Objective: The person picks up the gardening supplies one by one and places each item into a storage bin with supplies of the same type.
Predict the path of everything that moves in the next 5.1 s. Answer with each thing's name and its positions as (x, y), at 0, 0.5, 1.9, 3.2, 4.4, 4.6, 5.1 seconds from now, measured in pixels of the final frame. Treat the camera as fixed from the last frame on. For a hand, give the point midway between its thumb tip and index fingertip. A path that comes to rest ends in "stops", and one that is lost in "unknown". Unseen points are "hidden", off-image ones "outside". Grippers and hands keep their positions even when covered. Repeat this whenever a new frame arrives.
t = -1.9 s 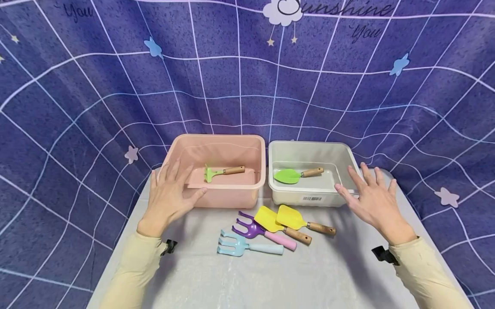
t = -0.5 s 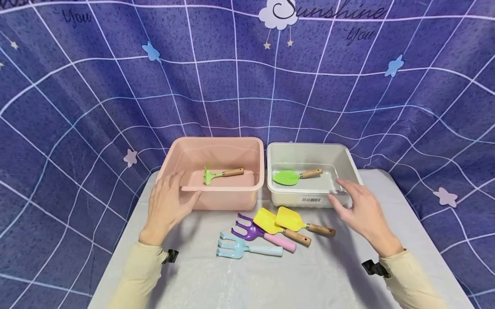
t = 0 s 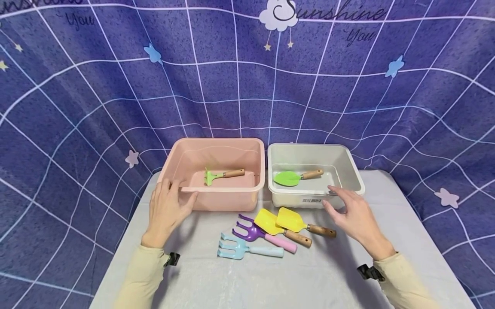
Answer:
right hand: (322, 194) (319, 198) (301, 216) (280, 237) (276, 243) (276, 243) (274, 247)

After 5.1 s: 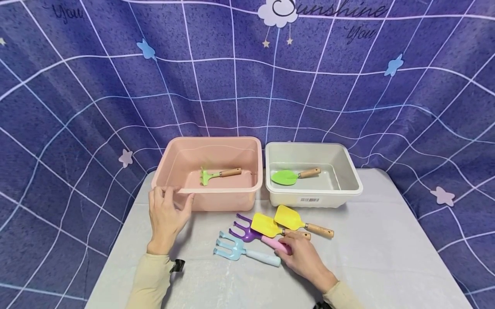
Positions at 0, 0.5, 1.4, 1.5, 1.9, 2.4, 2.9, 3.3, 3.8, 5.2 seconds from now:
purple hand rake with pink handle: (260, 236) (259, 235) (262, 231) (262, 231) (262, 231) (263, 231) (262, 231) (263, 231) (264, 229) (267, 222)
right hand: (272, 247) (271, 244) (274, 240) (274, 240) (276, 239) (277, 238) (277, 238) (277, 237) (279, 235) (284, 231)

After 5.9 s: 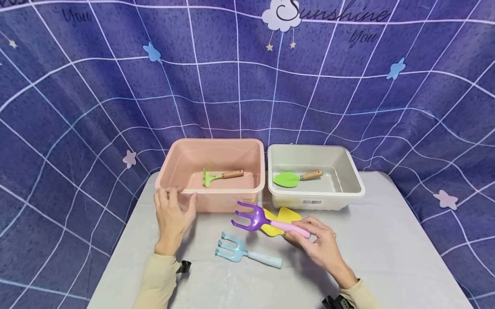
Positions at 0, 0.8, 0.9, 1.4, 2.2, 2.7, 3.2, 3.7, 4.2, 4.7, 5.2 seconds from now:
purple hand rake with pink handle: (269, 221) (268, 218) (268, 217) (268, 214) (267, 209) (264, 205) (263, 201) (261, 198) (260, 192) (259, 190) (254, 188)
right hand: (286, 229) (286, 226) (286, 226) (286, 223) (285, 218) (283, 214) (282, 211) (280, 206) (278, 201) (277, 197) (273, 195)

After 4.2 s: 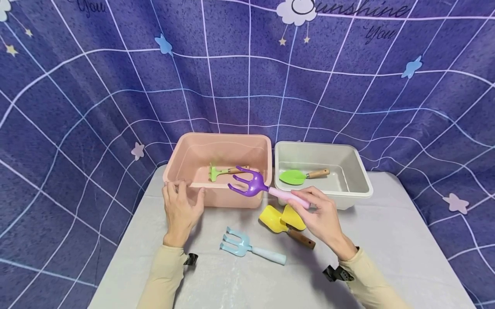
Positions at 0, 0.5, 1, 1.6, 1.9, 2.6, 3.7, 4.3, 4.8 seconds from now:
purple hand rake with pink handle: (268, 189) (267, 187) (262, 184) (261, 182) (261, 181) (259, 176) (253, 169) (249, 166) (245, 164)
right hand: (285, 198) (285, 195) (280, 192) (278, 188) (278, 187) (274, 181) (267, 171) (264, 168) (261, 166)

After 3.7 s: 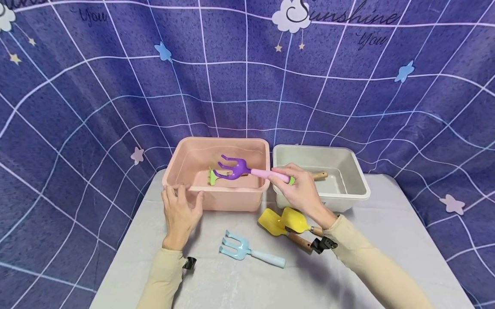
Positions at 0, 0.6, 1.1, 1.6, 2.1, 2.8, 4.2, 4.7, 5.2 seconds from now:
purple hand rake with pink handle: (251, 172) (247, 169) (243, 167) (242, 167) (241, 166) (240, 165) (237, 166) (236, 167) (233, 167)
right hand: (265, 174) (262, 171) (259, 169) (257, 168) (255, 167) (254, 166) (248, 165) (246, 164) (242, 166)

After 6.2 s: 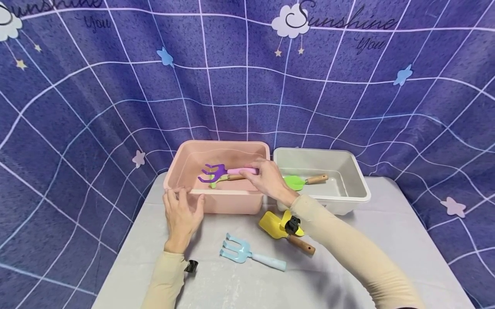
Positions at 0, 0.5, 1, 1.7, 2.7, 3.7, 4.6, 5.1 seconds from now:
purple hand rake with pink handle: (228, 172) (228, 177) (224, 187) stops
right hand: (237, 170) (235, 169) (236, 174) (236, 174) (243, 176) (249, 182) (254, 187) (255, 189)

